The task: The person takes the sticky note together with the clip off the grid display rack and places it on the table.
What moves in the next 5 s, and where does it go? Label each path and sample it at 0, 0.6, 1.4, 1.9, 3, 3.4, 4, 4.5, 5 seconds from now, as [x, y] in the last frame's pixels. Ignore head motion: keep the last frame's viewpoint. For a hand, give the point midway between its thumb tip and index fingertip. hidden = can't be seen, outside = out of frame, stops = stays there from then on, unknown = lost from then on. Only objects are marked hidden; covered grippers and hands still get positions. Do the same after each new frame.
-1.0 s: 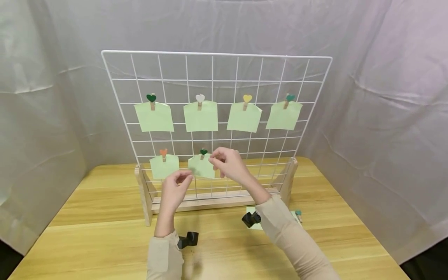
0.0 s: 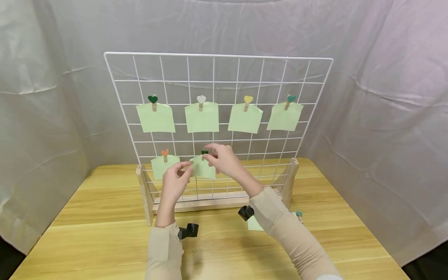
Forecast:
light green sticky note: [203, 167] [203, 168] [203, 169] [203, 169] [204, 171] [206, 173] [208, 179] [213, 186] [218, 194]
dark green heart clip: [204, 155] [204, 154] [203, 156] [204, 156] [207, 152] [211, 155] [220, 161] [226, 169] [230, 178]
left hand: [193, 164] [193, 166] [194, 166] [194, 167] [193, 172] [195, 175] [197, 181] [202, 188] [208, 194]
right hand: [204, 151] [203, 151] [203, 152] [205, 152] [208, 148] [214, 152] [220, 159] [228, 168] [232, 177]

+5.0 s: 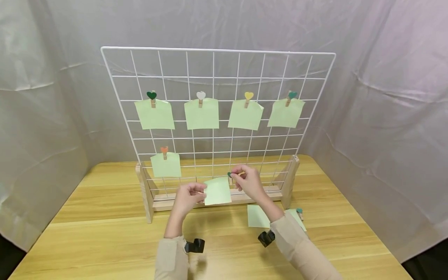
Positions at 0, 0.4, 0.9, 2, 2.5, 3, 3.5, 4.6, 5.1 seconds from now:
light green sticky note: [218, 191] [221, 199] [224, 204] [228, 217] stops
dark green heart clip: [230, 176] [235, 183] [238, 195] [244, 215] stops
left hand: [208, 192] [212, 198] [215, 204] [220, 214] [221, 215] [224, 215] [223, 214] [218, 211] [215, 204]
right hand: [232, 174] [237, 181] [241, 192] [246, 209] [246, 210] [246, 211] [246, 211] [245, 212] [238, 206]

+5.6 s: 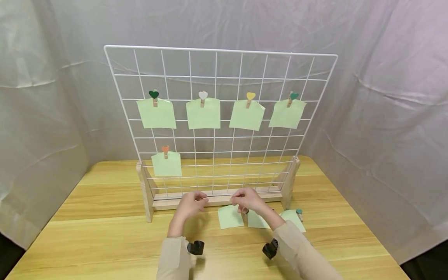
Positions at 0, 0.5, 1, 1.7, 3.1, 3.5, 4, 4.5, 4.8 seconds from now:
left hand: [209, 199] [203, 193] [197, 190] [188, 183] [164, 167] [153, 164] stops
right hand: [233, 201] [225, 194] [215, 188] [198, 175] [170, 152] stops

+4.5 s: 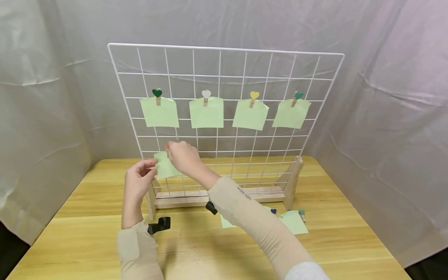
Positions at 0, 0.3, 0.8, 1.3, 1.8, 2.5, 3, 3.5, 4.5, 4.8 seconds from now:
light green sticky note: [167, 166] [167, 165] [167, 165] [167, 165] [167, 166] [170, 171] [172, 175] [175, 184] [185, 199] [186, 204]
orange heart clip: [167, 149] [168, 149] [169, 151] [168, 150] [169, 146] [177, 148] [187, 156] [194, 166] [205, 184] [207, 190]
left hand: [159, 165] [158, 165] [159, 165] [158, 165] [156, 167] [157, 173] [160, 179] [163, 186] [173, 200] [176, 204]
right hand: [168, 150] [170, 150] [172, 151] [171, 149] [173, 147] [181, 147] [190, 155] [196, 164] [206, 182] [208, 186]

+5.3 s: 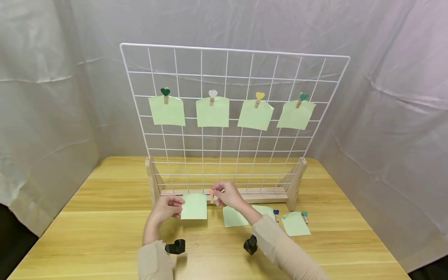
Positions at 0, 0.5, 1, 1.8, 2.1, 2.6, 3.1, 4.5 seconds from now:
light green sticky note: [194, 207] [196, 213] [198, 216] [203, 216] stops
orange heart clip: [212, 194] [215, 202] [215, 209] [217, 212] stops
left hand: [184, 206] [187, 211] [189, 214] [193, 216] [193, 216] [192, 215] [189, 208] [191, 181]
right hand: [214, 191] [217, 199] [217, 205] [218, 209] [219, 210] [219, 209] [216, 203] [213, 183]

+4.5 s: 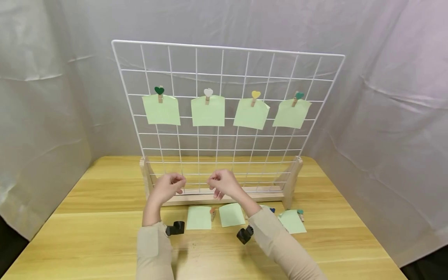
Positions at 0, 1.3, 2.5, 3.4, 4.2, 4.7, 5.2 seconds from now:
left hand: [186, 180] [176, 156] [169, 132] [143, 109] [146, 107] [149, 109] [150, 109]
right hand: [209, 182] [194, 155] [179, 117] [167, 93] [161, 88] stops

